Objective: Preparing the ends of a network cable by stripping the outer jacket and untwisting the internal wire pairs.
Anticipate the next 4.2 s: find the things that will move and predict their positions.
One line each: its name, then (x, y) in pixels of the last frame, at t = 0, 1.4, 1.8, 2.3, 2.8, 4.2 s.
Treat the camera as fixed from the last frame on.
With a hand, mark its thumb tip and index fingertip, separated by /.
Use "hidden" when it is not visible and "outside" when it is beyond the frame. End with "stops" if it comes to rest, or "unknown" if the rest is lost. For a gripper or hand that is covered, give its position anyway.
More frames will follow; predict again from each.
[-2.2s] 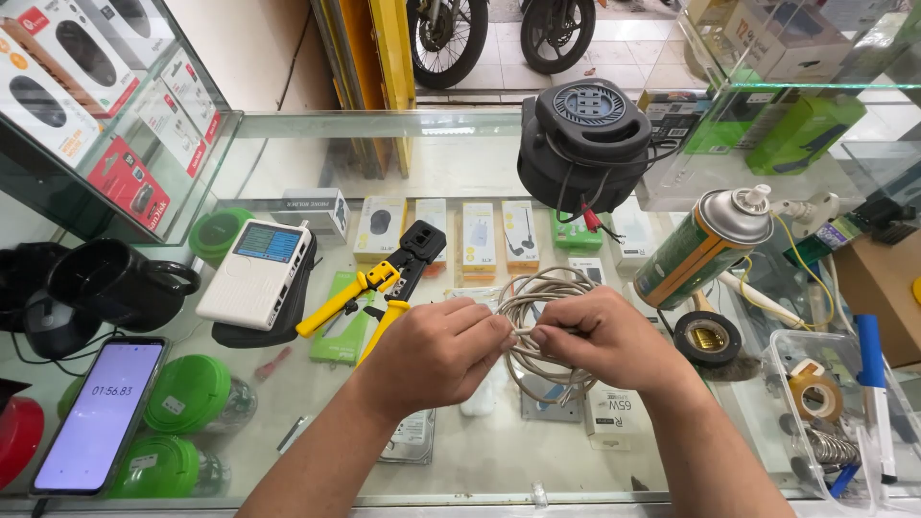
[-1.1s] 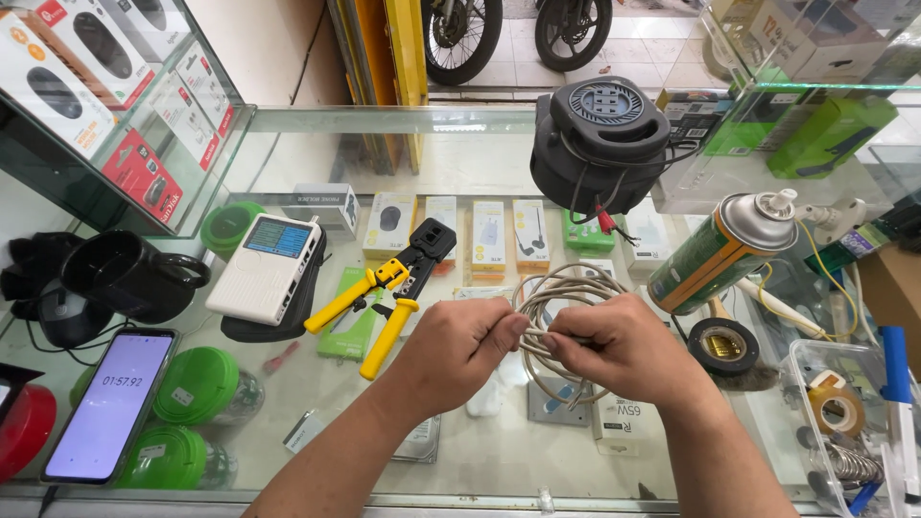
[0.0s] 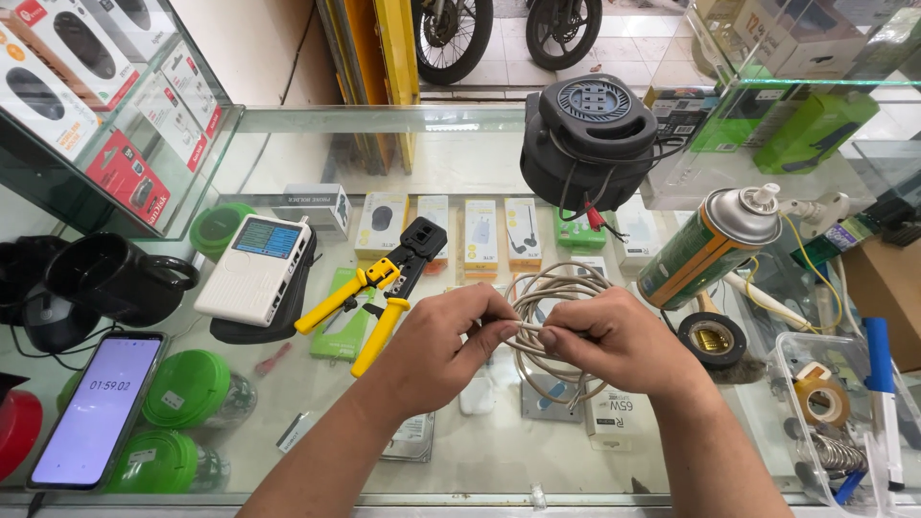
coiled grey network cable: (558, 332) (558, 334) (556, 301) (541, 316) (527, 339) (543, 330)
left hand: (508, 323)/(511, 331) (496, 303)/(486, 367) (516, 314)/(502, 352) (519, 324)/(514, 371) (530, 327)/(512, 381) (544, 350)/(517, 364)
right hand: (550, 326)/(550, 352) (546, 332)/(530, 342) (530, 333)/(517, 332) (522, 343)/(510, 359) (527, 347)/(518, 372) (538, 346)/(560, 366)

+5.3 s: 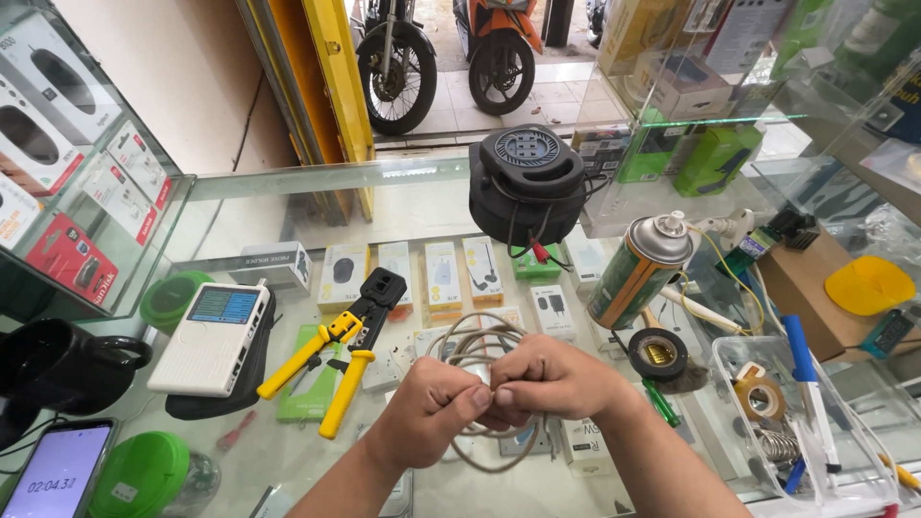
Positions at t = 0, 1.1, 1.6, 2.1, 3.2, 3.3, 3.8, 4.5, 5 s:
coiled grey network cable: (484, 386) (493, 362) (509, 372) (497, 341) (487, 353) (494, 344) (497, 354) (482, 351) (527, 314)
left hand: (491, 391)/(477, 429) (454, 355)/(462, 305) (501, 388)/(484, 383) (518, 382)/(509, 419) (484, 440)/(488, 486) (478, 459)/(478, 512) (514, 407)/(508, 380) (568, 420)/(562, 413) (504, 366)/(512, 354)
right hand: (495, 397)/(520, 414) (507, 341)/(501, 369) (509, 383)/(531, 406) (493, 358)/(531, 383) (467, 393)/(503, 404) (485, 374)/(513, 393) (521, 336)/(562, 363) (556, 346)/(591, 366) (537, 355)/(553, 351)

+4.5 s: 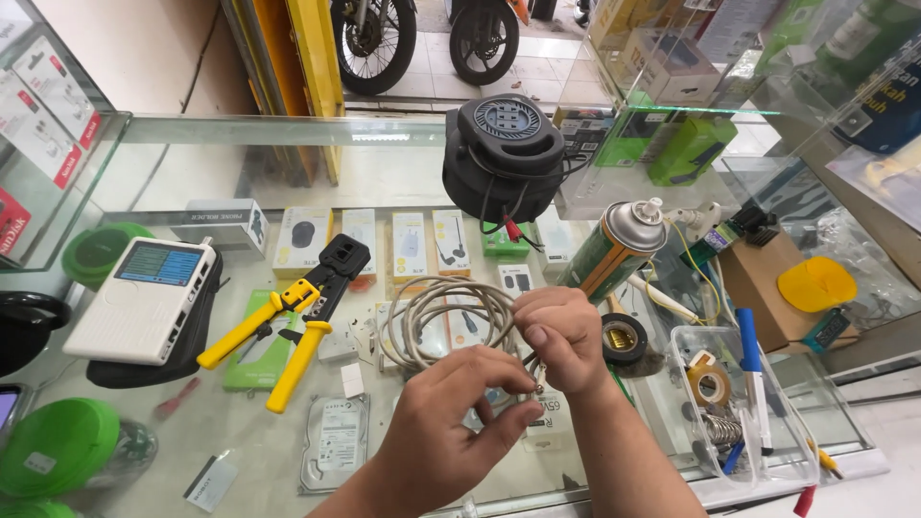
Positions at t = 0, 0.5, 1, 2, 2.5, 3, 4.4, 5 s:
coiled grey network cable: (449, 325) (498, 289) (470, 298) (455, 297) (486, 292) (509, 323) (481, 405) (478, 407)
left hand: (535, 402)/(529, 395) (470, 342)/(479, 331) (436, 308)/(448, 303) (442, 331)/(440, 329) (437, 321)/(446, 308) (479, 337)/(470, 296) (450, 333)/(450, 368) (430, 320)/(452, 355)
right hand: (527, 325)/(560, 346) (507, 333)/(522, 329) (464, 320)/(441, 324) (463, 332)/(458, 344) (458, 323)/(454, 321) (474, 319)/(473, 316) (475, 311)/(476, 318) (461, 307)/(456, 321)

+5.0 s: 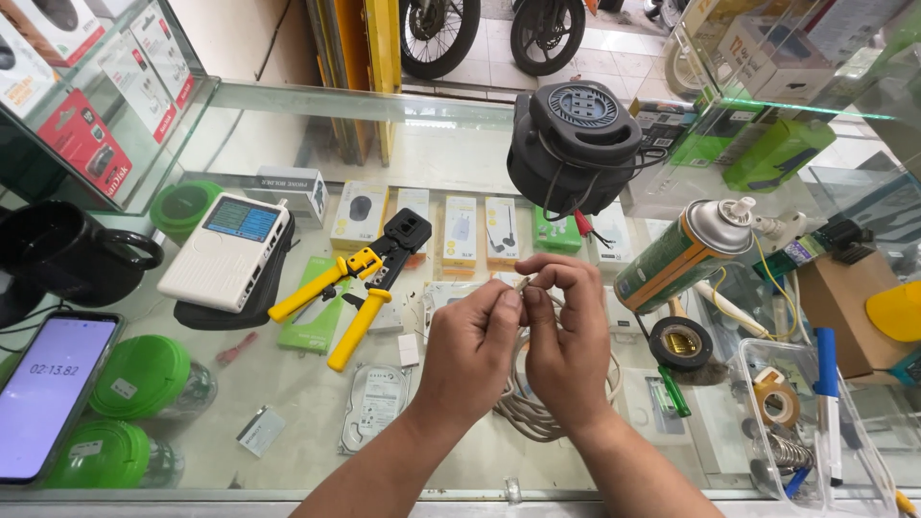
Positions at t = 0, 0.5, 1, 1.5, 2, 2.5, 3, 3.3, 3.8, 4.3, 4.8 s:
coiled grey network cable: (547, 381) (545, 396) (539, 390) (554, 383) (551, 378) (547, 395) (535, 446) (538, 442) (543, 448) (543, 413) (552, 411)
left hand: (506, 290)/(523, 328) (508, 300)/(496, 339) (518, 303)/(518, 348) (519, 307)/(522, 338) (528, 307)/(528, 333) (537, 326)/(529, 357) (534, 329)/(532, 359) (545, 322)/(546, 335) (539, 309)/(551, 306) (484, 259)/(504, 254) (304, 316)/(331, 314)
right hand: (539, 281)/(533, 295) (547, 302)/(533, 311) (577, 309)/(556, 307) (543, 316)/(539, 314) (544, 315)/(550, 316) (547, 326)/(556, 329) (557, 327)/(560, 329) (558, 315)/(565, 331) (571, 276)/(530, 267) (631, 241)/(579, 246) (650, 234)/(599, 250)

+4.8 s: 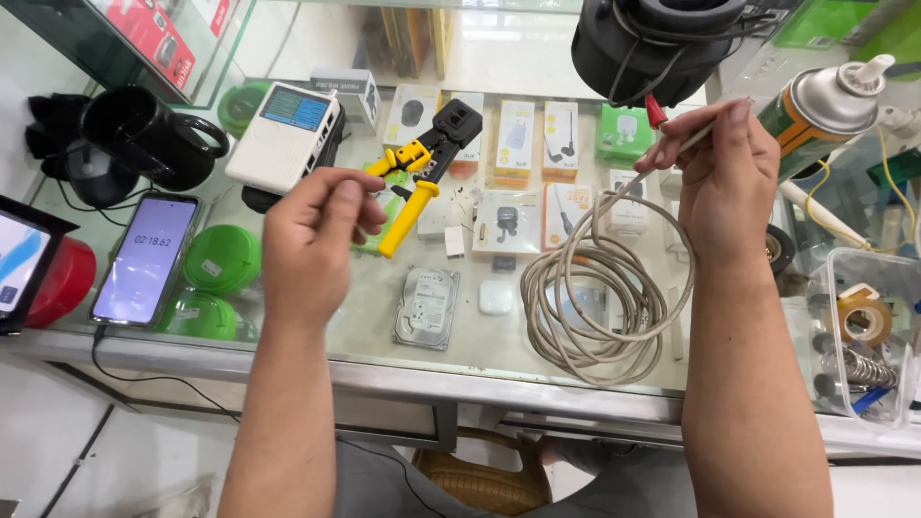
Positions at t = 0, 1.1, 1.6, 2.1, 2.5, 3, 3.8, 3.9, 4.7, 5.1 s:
coiled grey network cable: (597, 302) (590, 292) (594, 291) (547, 286) (543, 288) (532, 288) (554, 254) (557, 251) (560, 237) (546, 256)
left hand: (351, 186)/(377, 187) (631, 111)/(607, 125) (566, 181)/(545, 173) (572, 239)/(536, 254) (560, 238)/(532, 262) (534, 252)/(508, 283) (548, 177)/(560, 149) (555, 169)/(558, 148) (612, 141)/(622, 142) (615, 151)/(620, 153)
right hand: (738, 102)/(671, 129) (645, 129)/(625, 136) (600, 175)/(587, 188) (554, 192)/(583, 228) (554, 190)/(582, 228) (578, 174)/(590, 210) (650, 146)/(641, 137) (653, 144)/(640, 137) (641, 174)/(642, 164) (645, 173)/(634, 169)

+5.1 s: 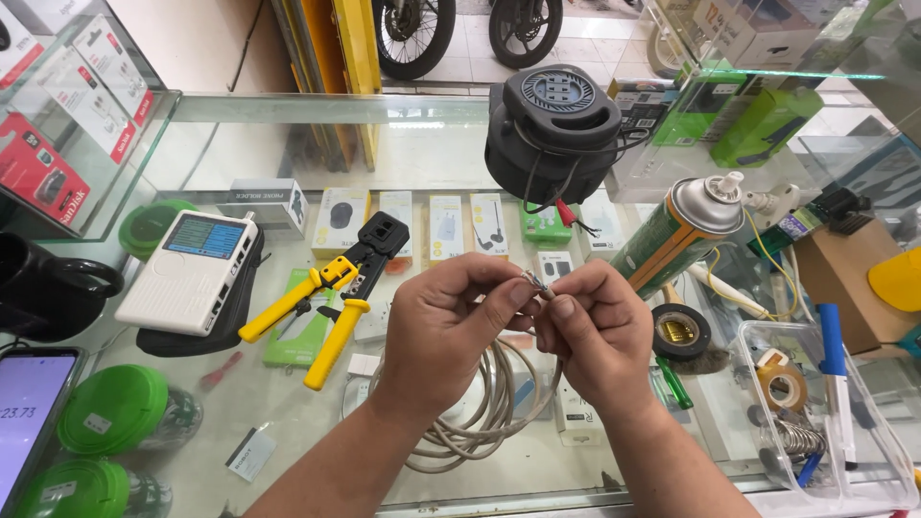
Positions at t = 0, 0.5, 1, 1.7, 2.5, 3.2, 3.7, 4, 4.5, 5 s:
coiled grey network cable: (475, 396) (465, 397) (465, 404) (464, 410) (463, 405) (457, 414) (457, 413) (474, 406) stops
left hand: (524, 287)/(530, 287) (502, 267)/(512, 271) (517, 287)/(510, 276) (514, 288)/(518, 277) (511, 283)/(523, 268) (523, 295)/(521, 283) (520, 292)/(525, 290) (527, 304)/(538, 297) (526, 301)/(531, 300) (520, 292)/(528, 292)
right hand: (558, 295)/(547, 290) (568, 284)/(548, 288) (546, 297)/(544, 301) (565, 303)/(548, 310) (554, 299)/(551, 304) (561, 295)/(551, 301) (557, 303)/(540, 271) (565, 277)/(544, 278) (552, 294)/(520, 302) (546, 296)/(540, 291)

